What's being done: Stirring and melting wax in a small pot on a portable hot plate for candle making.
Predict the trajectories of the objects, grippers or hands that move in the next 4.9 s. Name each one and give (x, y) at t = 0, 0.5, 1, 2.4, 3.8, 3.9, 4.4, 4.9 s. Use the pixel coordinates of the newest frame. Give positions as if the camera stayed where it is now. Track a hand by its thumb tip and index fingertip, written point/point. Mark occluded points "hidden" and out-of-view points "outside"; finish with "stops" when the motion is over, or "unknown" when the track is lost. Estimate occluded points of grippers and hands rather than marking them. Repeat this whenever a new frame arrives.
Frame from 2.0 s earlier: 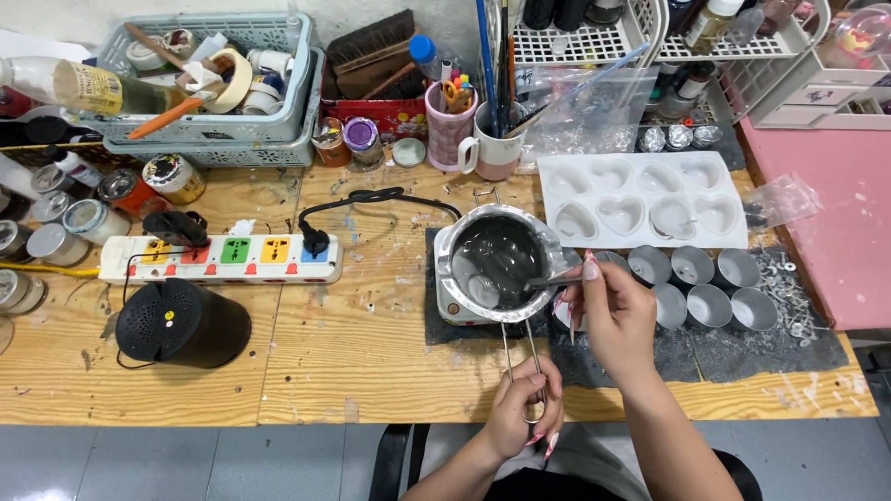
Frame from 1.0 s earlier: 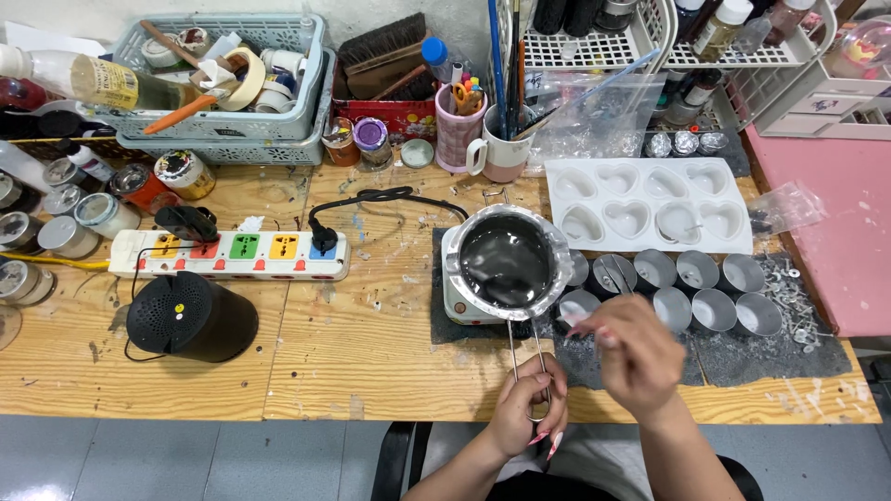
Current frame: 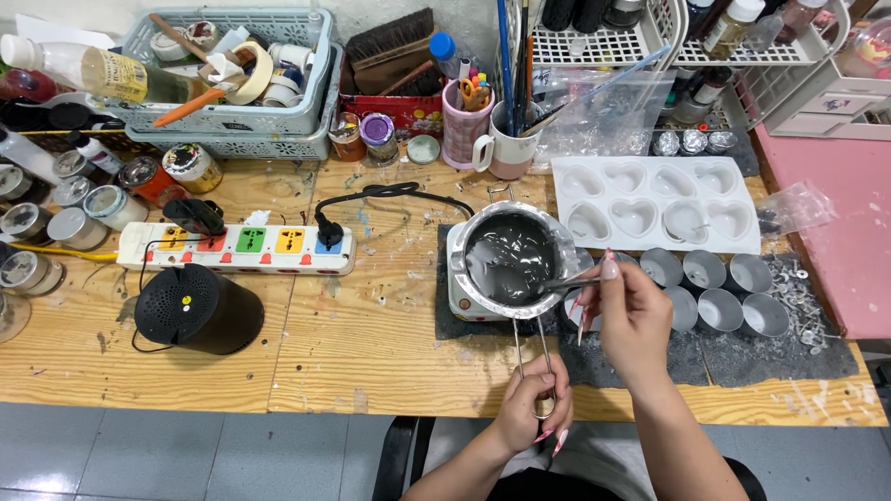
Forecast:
metal spoon: (565, 284) (561, 272) (566, 280) (570, 283) (573, 280) (570, 283) (560, 268) (576, 260)
left hand: (549, 376)/(556, 390) (548, 378)/(556, 393) (530, 366)/(536, 387) (505, 358)/(506, 404) (505, 357)/(506, 405) (503, 356)/(504, 404) (512, 373)/(508, 394) (501, 377)/(498, 357)
right hand: (607, 268)/(587, 276) (640, 258)/(611, 268) (596, 288)/(590, 284) (603, 285)/(592, 286) (607, 275)/(589, 276) (606, 272)/(588, 275) (618, 268)/(598, 266) (600, 256)/(589, 255)

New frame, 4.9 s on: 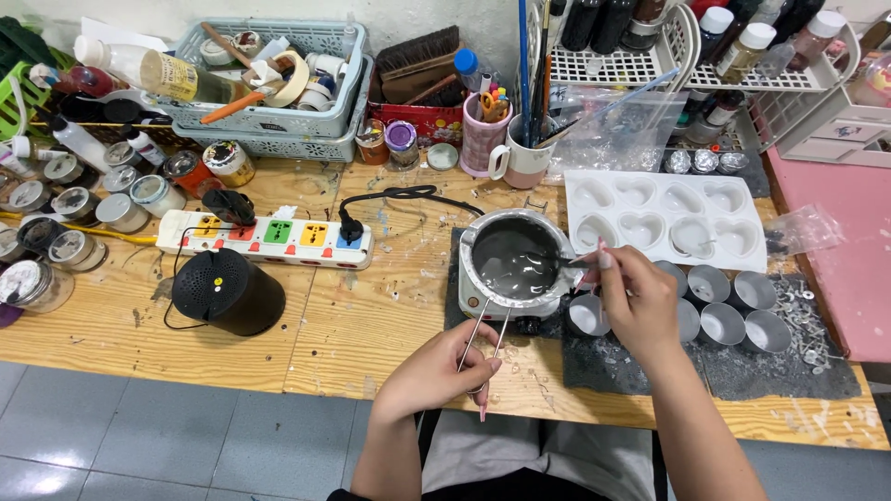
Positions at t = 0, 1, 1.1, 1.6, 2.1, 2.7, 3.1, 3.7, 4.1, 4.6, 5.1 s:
metal spoon: (576, 260) (563, 259) (564, 267) (561, 289) (564, 300) (555, 311) (556, 311) (564, 285) (673, 295) (850, 336) (772, 283)
left hand: (499, 367)/(498, 349) (483, 361)/(480, 342) (481, 362)/(479, 346) (478, 363)/(475, 346) (475, 363)/(474, 344) (474, 362)/(475, 345) (474, 363)/(475, 346) (478, 361)/(480, 339) (482, 360)/(486, 337) (477, 362)/(482, 340) (478, 366)/(482, 342)
right hand: (600, 257)/(589, 257) (598, 271)/(591, 264) (604, 267)/(594, 266) (619, 280)/(595, 287) (635, 309)/(612, 309) (606, 340)/(599, 338) (610, 338)/(599, 336) (647, 278)/(620, 285) (779, 308)/(741, 312) outside/(890, 366) (872, 354)/(844, 341)

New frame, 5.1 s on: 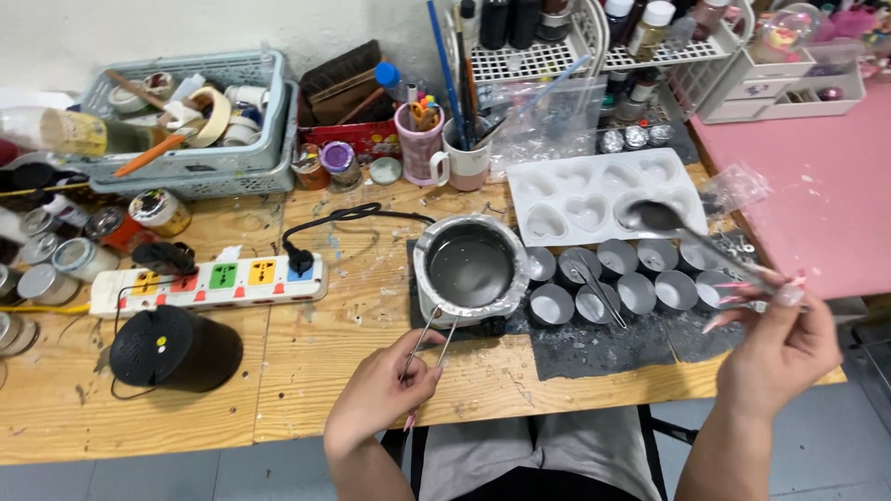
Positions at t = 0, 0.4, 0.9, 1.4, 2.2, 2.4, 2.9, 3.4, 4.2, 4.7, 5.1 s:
metal spoon: (700, 242) (515, 260) (521, 273) (511, 275) (524, 273) (527, 270) (525, 303) (504, 271) (509, 285) (523, 263) (532, 283)
right hand: (793, 292)/(770, 285) (541, 288)/(539, 275) (555, 260)/(539, 264) (570, 272)/(557, 268) (564, 258)/(547, 265) (570, 256)/(552, 261) (576, 290)/(569, 294) (532, 296)/(531, 291) (565, 268)/(547, 276) (566, 267)/(557, 264) (561, 268)/(550, 274)

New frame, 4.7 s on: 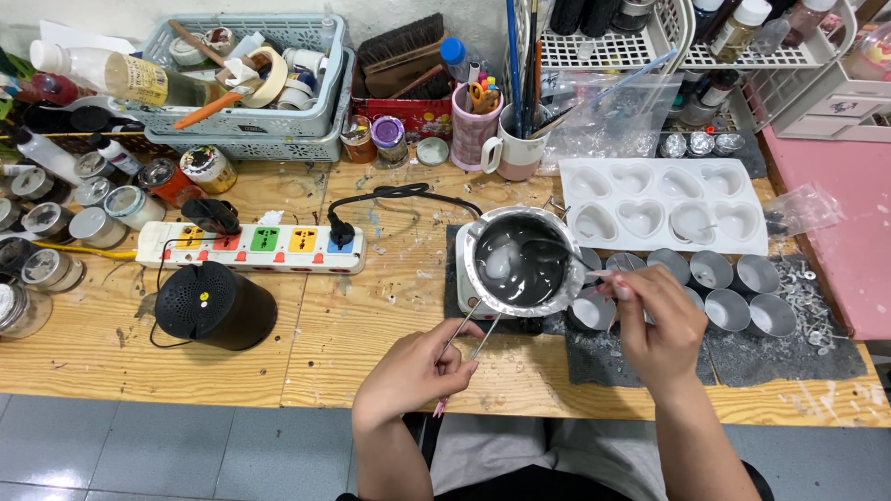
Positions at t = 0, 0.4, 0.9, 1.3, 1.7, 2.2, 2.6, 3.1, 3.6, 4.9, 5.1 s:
metal spoon: (578, 262) (580, 283) (565, 267) (580, 267) (573, 285) (570, 267) (557, 285) (562, 277) (566, 264) (529, 281) (541, 287)
left hand: (475, 368)/(479, 339) (475, 369)/(480, 340) (475, 368)/(480, 340) (476, 369)/(480, 340) (476, 370)/(480, 341) (475, 368)/(477, 337) (475, 369)/(478, 336) (475, 368)/(478, 334) (431, 303)/(413, 274) (416, 252)/(431, 259) (418, 253)/(433, 258)
right hand: (624, 272)/(615, 267) (614, 272)/(600, 276) (634, 255)/(607, 264) (610, 274)/(606, 271) (615, 274)/(598, 279) (625, 264)/(606, 265) (596, 303)/(585, 300) (589, 301)/(587, 297) (604, 291)/(601, 287) (548, 289)/(549, 279) (564, 292)/(566, 286)

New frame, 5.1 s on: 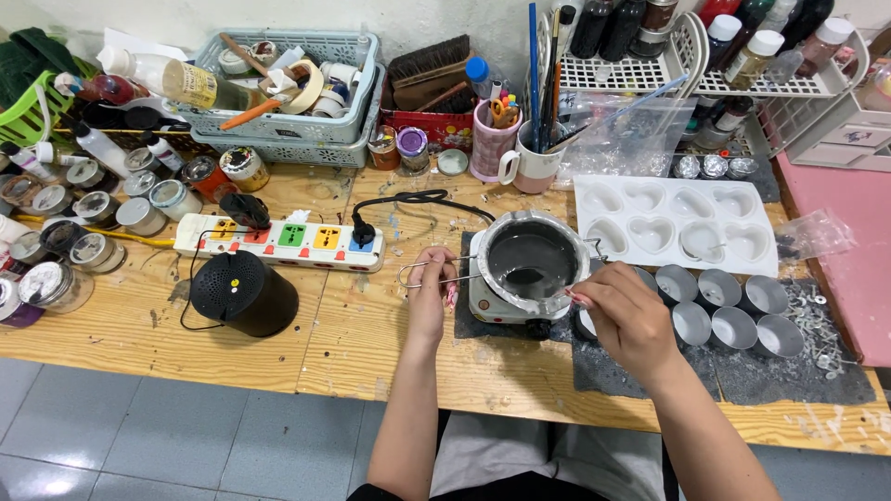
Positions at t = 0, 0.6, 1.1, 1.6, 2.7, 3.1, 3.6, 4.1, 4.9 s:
metal spoon: (553, 285) (546, 280) (573, 291) (585, 274) (578, 275) (574, 296) (576, 277) (590, 286) (584, 273)
right hand: (575, 291)/(577, 285) (571, 289)/(569, 277) (604, 283)/(599, 281) (608, 279)/(606, 275) (617, 296)/(615, 291) (617, 295)/(603, 298) (649, 278)/(623, 283) (618, 288)/(609, 293) (634, 264)/(612, 270)

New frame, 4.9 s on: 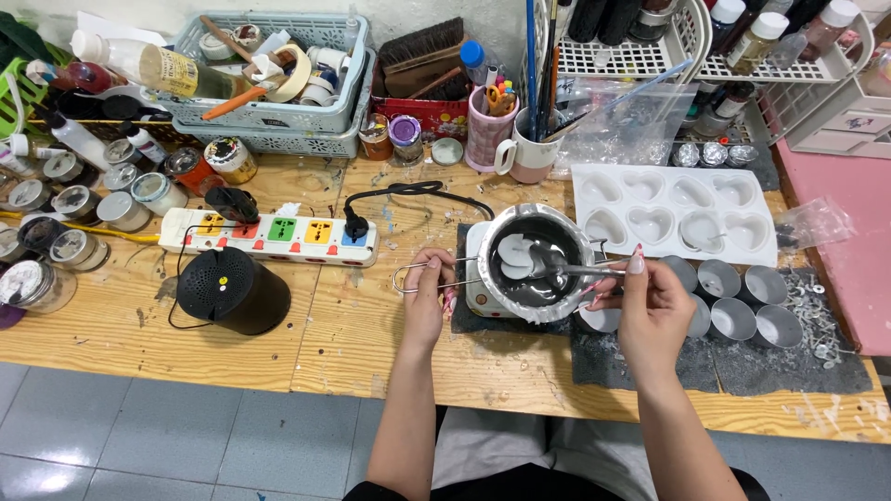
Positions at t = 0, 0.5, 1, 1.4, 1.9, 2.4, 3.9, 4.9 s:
metal spoon: (583, 270) (594, 282) (569, 294) (561, 293) (581, 279) (581, 294) (576, 277) (586, 254)
right hand: (636, 261)/(613, 266) (627, 289)/(623, 286) (608, 303)/(598, 303) (627, 300)/(604, 300) (613, 295)/(613, 291) (619, 291)/(602, 294) (600, 301)/(604, 298) (629, 273)/(626, 270)

